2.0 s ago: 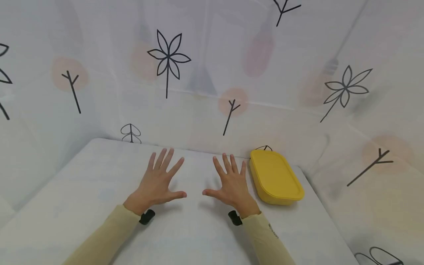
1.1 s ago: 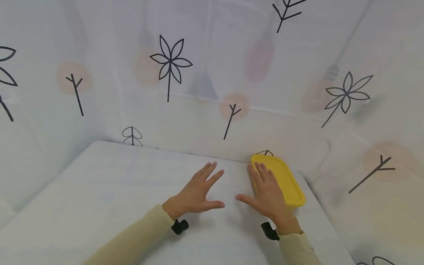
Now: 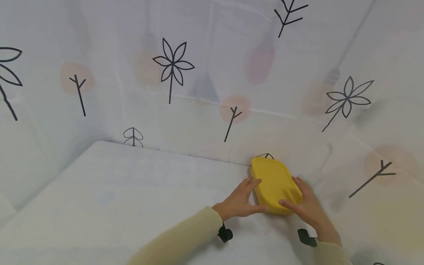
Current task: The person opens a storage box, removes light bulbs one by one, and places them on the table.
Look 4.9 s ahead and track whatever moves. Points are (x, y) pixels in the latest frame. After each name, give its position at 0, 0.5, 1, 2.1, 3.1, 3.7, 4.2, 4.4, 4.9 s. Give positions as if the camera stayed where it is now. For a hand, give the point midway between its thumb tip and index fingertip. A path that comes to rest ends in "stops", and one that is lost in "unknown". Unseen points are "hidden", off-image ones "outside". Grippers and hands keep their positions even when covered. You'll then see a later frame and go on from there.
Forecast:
yellow storage box: (274, 192) (274, 192) (276, 193) (274, 192) (252, 188) (240, 187) (229, 185) (224, 184) (213, 182)
yellow box lid: (276, 183) (276, 183) (277, 183) (275, 182) (253, 180) (240, 178) (230, 176) (225, 175) (213, 173)
left hand: (271, 195) (273, 193) (273, 193) (268, 192) (243, 188) (232, 187) (220, 185) (215, 184) (203, 182)
right hand: (294, 189) (301, 194) (301, 196) (298, 198) (275, 194) (262, 193) (250, 191) (244, 190) (232, 188)

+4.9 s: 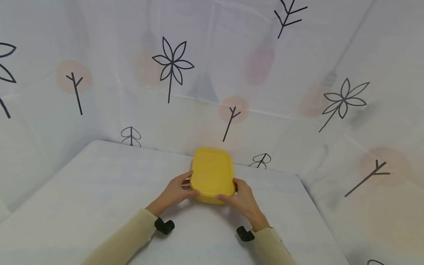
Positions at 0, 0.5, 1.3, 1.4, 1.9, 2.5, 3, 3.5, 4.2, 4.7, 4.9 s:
yellow storage box: (212, 181) (205, 179) (202, 179) stops
yellow box lid: (213, 172) (205, 170) (202, 170) (202, 170) (202, 170) (201, 171) (202, 169) (206, 166) (223, 165) (237, 169) (243, 170)
left hand: (202, 182) (195, 181) (192, 180) (192, 180) (192, 180) (193, 181) (193, 180) (195, 178) (213, 177) (228, 180) (235, 180)
right hand: (231, 188) (224, 186) (220, 184) (220, 184) (220, 183) (220, 184) (221, 183) (226, 181) (243, 181) (258, 184) (265, 185)

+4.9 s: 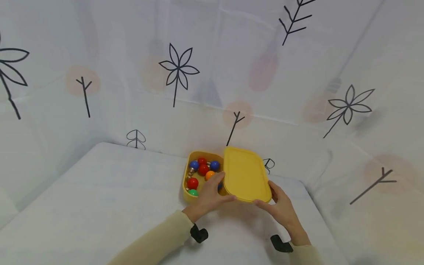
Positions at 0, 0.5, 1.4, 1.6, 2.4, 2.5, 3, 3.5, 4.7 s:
yellow box lid: (246, 174) (256, 176) (262, 183) (262, 184) (260, 190) (260, 189) (260, 190) (260, 191) (259, 194)
left hand: (238, 185) (250, 186) (258, 192) (258, 194) (253, 199) (253, 200) (253, 200) (253, 202) (256, 205)
right hand: (268, 191) (278, 192) (287, 196) (286, 197) (283, 201) (283, 201) (283, 202) (282, 205) (278, 197)

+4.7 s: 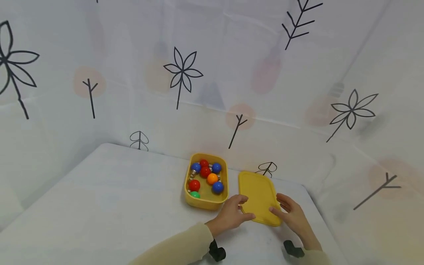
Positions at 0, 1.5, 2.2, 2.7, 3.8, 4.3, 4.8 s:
left hand: (257, 208) (215, 184) (218, 180) (222, 181) (220, 187) (220, 188) (219, 184)
right hand: (280, 201) (247, 195) (230, 193) stops

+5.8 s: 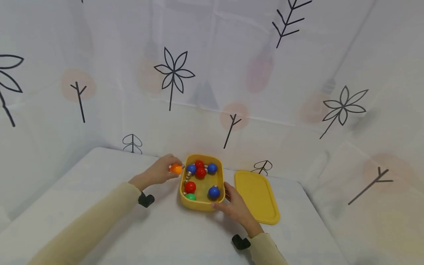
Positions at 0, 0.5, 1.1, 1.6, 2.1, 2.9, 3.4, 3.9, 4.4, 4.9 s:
left hand: (186, 171) (182, 174) (181, 177) (181, 177) (182, 177) (189, 179) (199, 188) stops

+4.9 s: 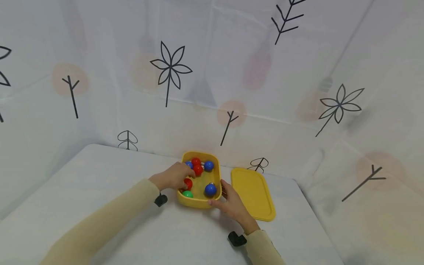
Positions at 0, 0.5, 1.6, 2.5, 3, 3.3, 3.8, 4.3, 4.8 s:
red light bulb: (188, 184) (191, 184) (196, 181) (174, 170) (163, 171) stops
left hand: (197, 184) (201, 186) (205, 184) (183, 172) (171, 173) stops

